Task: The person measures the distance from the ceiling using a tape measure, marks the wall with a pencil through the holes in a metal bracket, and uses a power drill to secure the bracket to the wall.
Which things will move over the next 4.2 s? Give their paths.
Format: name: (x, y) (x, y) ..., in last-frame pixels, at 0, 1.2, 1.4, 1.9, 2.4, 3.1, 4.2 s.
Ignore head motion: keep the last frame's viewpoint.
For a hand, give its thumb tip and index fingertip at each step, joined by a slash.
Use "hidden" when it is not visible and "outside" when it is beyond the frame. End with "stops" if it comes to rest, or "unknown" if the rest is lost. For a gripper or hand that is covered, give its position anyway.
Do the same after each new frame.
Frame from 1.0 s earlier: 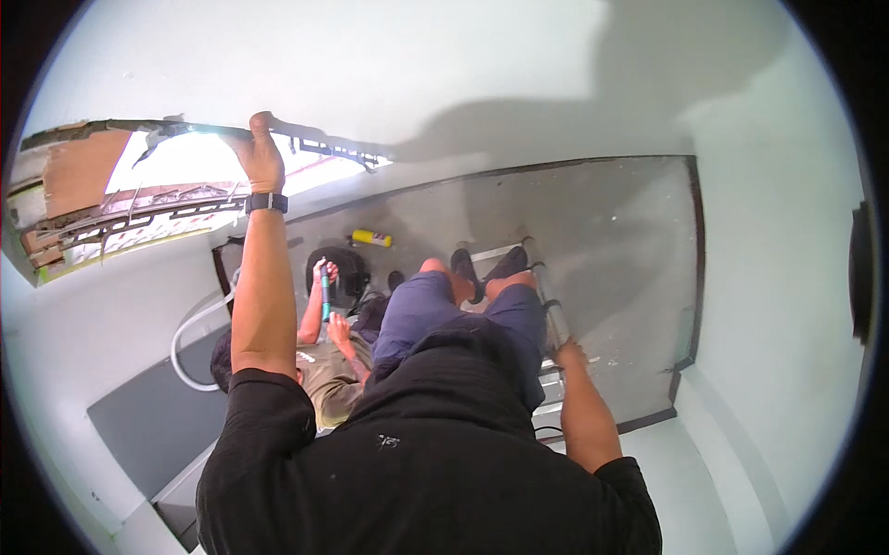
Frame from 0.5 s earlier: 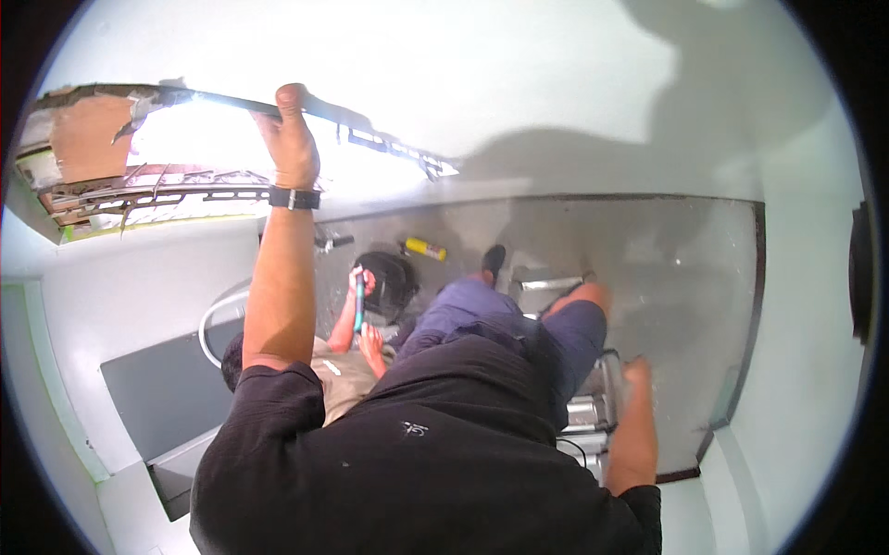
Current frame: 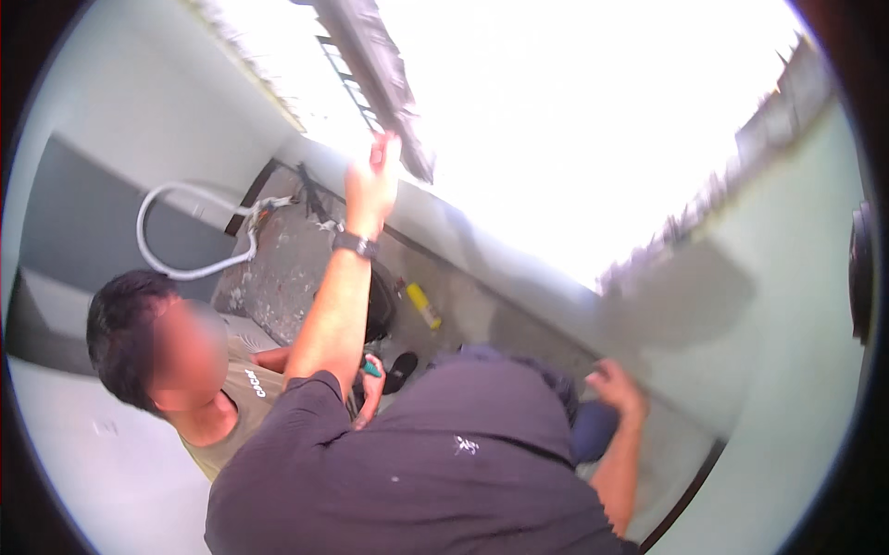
teal and black cordless power tool: (371, 369) (341, 325) (337, 319) (421, 282) (423, 276) (420, 308) (399, 312)
left hand: (402, 151)/(398, 148) (338, 313)/(336, 318) (307, 260)/(314, 269) (379, 238)/(385, 247) (397, 235)/(401, 243) (403, 285)/(408, 292) (428, 276)/(421, 287)
right hand: (596, 377)/(604, 364) (400, 367)/(395, 334) (373, 368)/(363, 319) (429, 307)/(440, 296) (434, 309)/(446, 293) (434, 336)/(441, 315) (456, 507)/(470, 508)

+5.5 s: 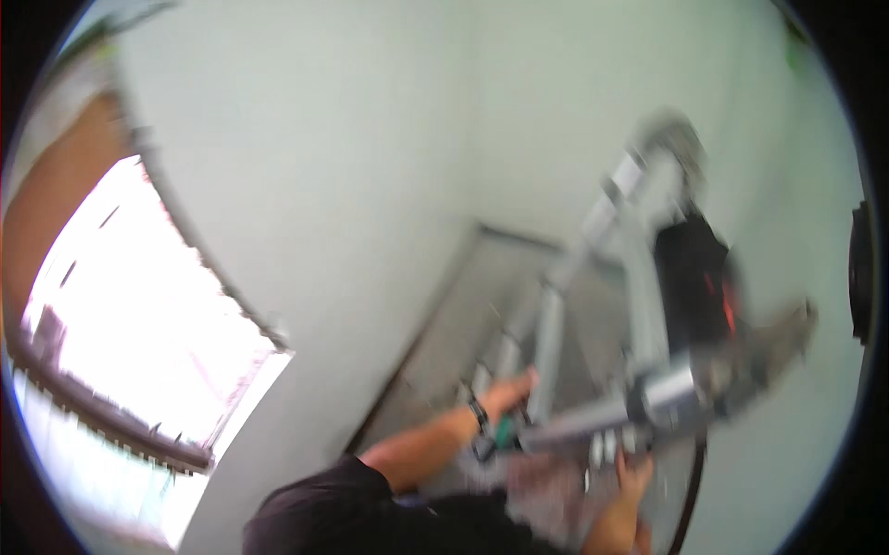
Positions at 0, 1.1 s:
teal and black cordless power tool: (507, 427) (488, 489)
silver telescopic ladder: (618, 340) (622, 450)
left hand: (541, 377)/(534, 385) (517, 483)/(505, 478)
right hand: (651, 454)/(638, 446) (643, 521)/(637, 513)

